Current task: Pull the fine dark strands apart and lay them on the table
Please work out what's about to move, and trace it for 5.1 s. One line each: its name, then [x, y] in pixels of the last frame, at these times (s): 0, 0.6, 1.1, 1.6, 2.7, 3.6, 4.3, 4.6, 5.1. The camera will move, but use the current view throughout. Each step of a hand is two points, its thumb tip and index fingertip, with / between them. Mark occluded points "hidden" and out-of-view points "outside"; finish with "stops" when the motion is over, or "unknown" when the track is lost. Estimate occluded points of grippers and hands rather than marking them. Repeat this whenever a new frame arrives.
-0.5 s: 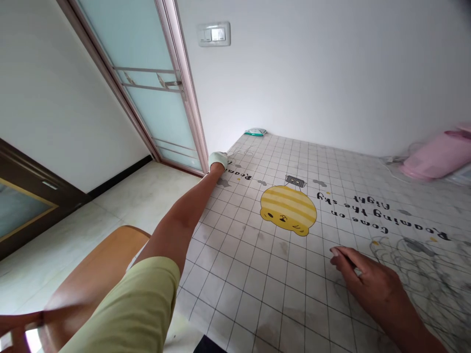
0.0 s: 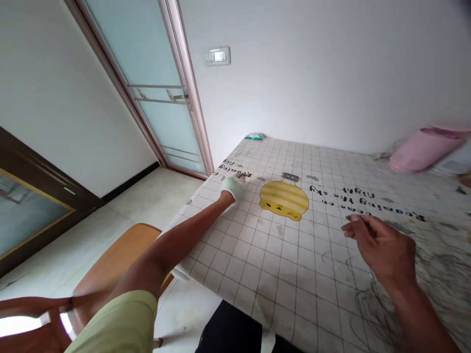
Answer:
fine dark strand: hidden hidden hidden [336, 231] [315, 218] [321, 227] [318, 268] [318, 268] [316, 231]
left hand: [245, 175]/[247, 175] [309, 220]/[312, 224] [307, 219]/[307, 230] [308, 216]/[310, 219] [309, 215]/[308, 214] [312, 228]/[308, 229] [304, 284]/[305, 279] [318, 282]/[320, 283] [319, 250]/[319, 251]
right hand: [353, 215]/[347, 218] [359, 266]/[359, 269] [358, 258]/[345, 266] [333, 233]/[334, 227] [322, 219]/[319, 225] [337, 224]/[337, 212] [335, 279]/[327, 277] [327, 231]/[325, 223] [318, 223]/[308, 228]

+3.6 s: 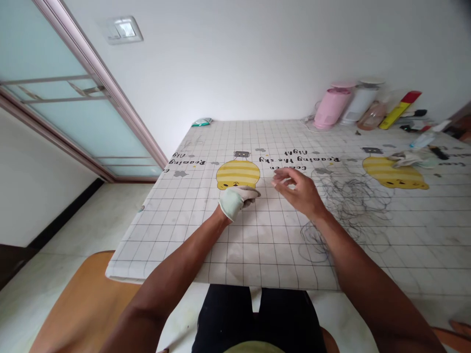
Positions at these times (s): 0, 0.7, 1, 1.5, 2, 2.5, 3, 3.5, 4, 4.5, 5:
fine dark strand: [265, 190] [267, 224] [268, 224] [258, 195] [260, 202] [270, 182] [266, 191] [266, 192] [258, 191] [260, 188] [257, 193]
left hand: [260, 194]/[258, 196] [260, 241]/[261, 237] [269, 234]/[271, 235] [264, 209]/[266, 210] [264, 221]/[266, 221] [269, 202]/[268, 183] [264, 195]/[268, 201] unknown
right hand: [273, 183]/[274, 174] [278, 227]/[274, 228] [265, 191]/[263, 185] [255, 187]/[252, 194] [256, 195]/[258, 202] [272, 176]/[270, 185] [267, 180]/[266, 189] [276, 177]/[266, 188] [259, 194]/[263, 201] [263, 191]/[267, 200] [260, 197]/[268, 205]

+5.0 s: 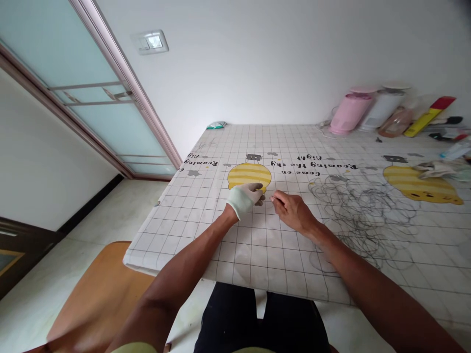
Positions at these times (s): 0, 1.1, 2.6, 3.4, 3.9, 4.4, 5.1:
fine dark strand: [268, 195] [257, 188] [212, 154] hidden hidden hidden hidden
left hand: [262, 192]/[263, 186] [242, 172]/[247, 175] [258, 209]/[257, 213] [249, 196]/[249, 204] [247, 194]/[247, 199] stops
right hand: [271, 199]/[279, 208] [273, 197]/[281, 205] [209, 151]/[214, 156] [299, 162]/[302, 165] [329, 209]/[331, 213] [350, 282]/[335, 284] [353, 238]/[353, 238]

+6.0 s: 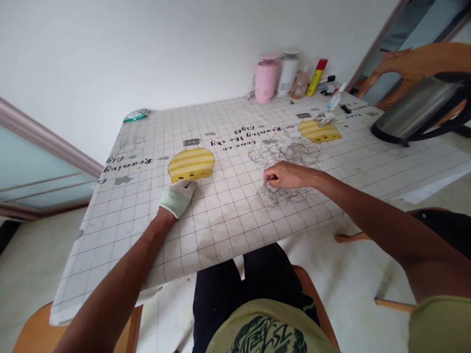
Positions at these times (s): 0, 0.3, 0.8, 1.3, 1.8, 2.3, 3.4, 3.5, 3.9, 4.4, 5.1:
fine dark strand: [265, 180] [256, 172] [228, 161] [210, 173] [207, 173] [208, 172] [215, 192] [216, 194] [218, 184] [225, 166] [214, 178]
left hand: [194, 183]/[195, 188] [192, 180]/[195, 187] [217, 181]/[220, 181] [204, 170]/[207, 171] [205, 175]/[212, 176] [205, 175]/[208, 173] [222, 200]/[223, 204] [223, 206]/[225, 209] [222, 204]/[227, 204] [220, 185]/[218, 174] [210, 178]/[214, 181]
right hand: [271, 183]/[272, 186] [261, 174]/[261, 177] [233, 159]/[234, 163] [212, 167]/[215, 177] [206, 173]/[212, 184] [211, 173]/[208, 177] [212, 174]/[207, 178] [213, 174]/[211, 181] [215, 168]/[215, 175] [226, 155]/[227, 163] [220, 173]/[205, 164]

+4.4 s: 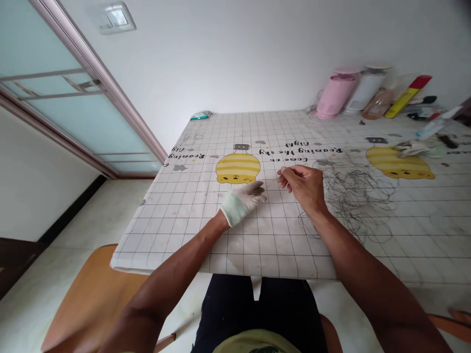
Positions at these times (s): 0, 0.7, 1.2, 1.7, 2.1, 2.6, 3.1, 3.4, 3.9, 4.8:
fine dark strand: [277, 179] [261, 188] [257, 186] [259, 180] [261, 181] [259, 174] [263, 188] [262, 189] [263, 192] [251, 189]
left hand: [265, 196]/[264, 184] [258, 188]/[259, 191] [254, 185]/[258, 191] [251, 181]/[255, 187] [254, 182]/[256, 188] [237, 171]/[244, 176] [256, 197]/[257, 199] [254, 197]/[256, 201] [252, 197]/[255, 201] [244, 184]/[246, 193]
right hand: [281, 169]/[279, 176] [269, 185]/[259, 173] [262, 188]/[268, 197] [270, 183]/[261, 183] [275, 183]/[264, 180] [283, 179]/[271, 177] [277, 185]/[267, 185] [274, 185]/[268, 187] [271, 190]/[273, 195] [261, 189]/[262, 200]

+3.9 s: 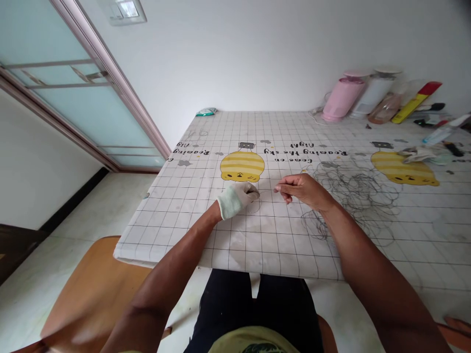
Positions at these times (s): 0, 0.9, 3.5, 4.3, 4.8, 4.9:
fine dark strand: [268, 190] [256, 186] hidden hidden hidden hidden
left hand: [256, 195]/[258, 199] [249, 181]/[251, 190] [233, 160]/[237, 158] [260, 181]/[263, 183] stops
right hand: [276, 188]/[277, 193] [266, 187]/[266, 198] [258, 215]/[255, 222] [327, 162]/[323, 164] [314, 161]/[311, 164] [321, 158]/[316, 160]

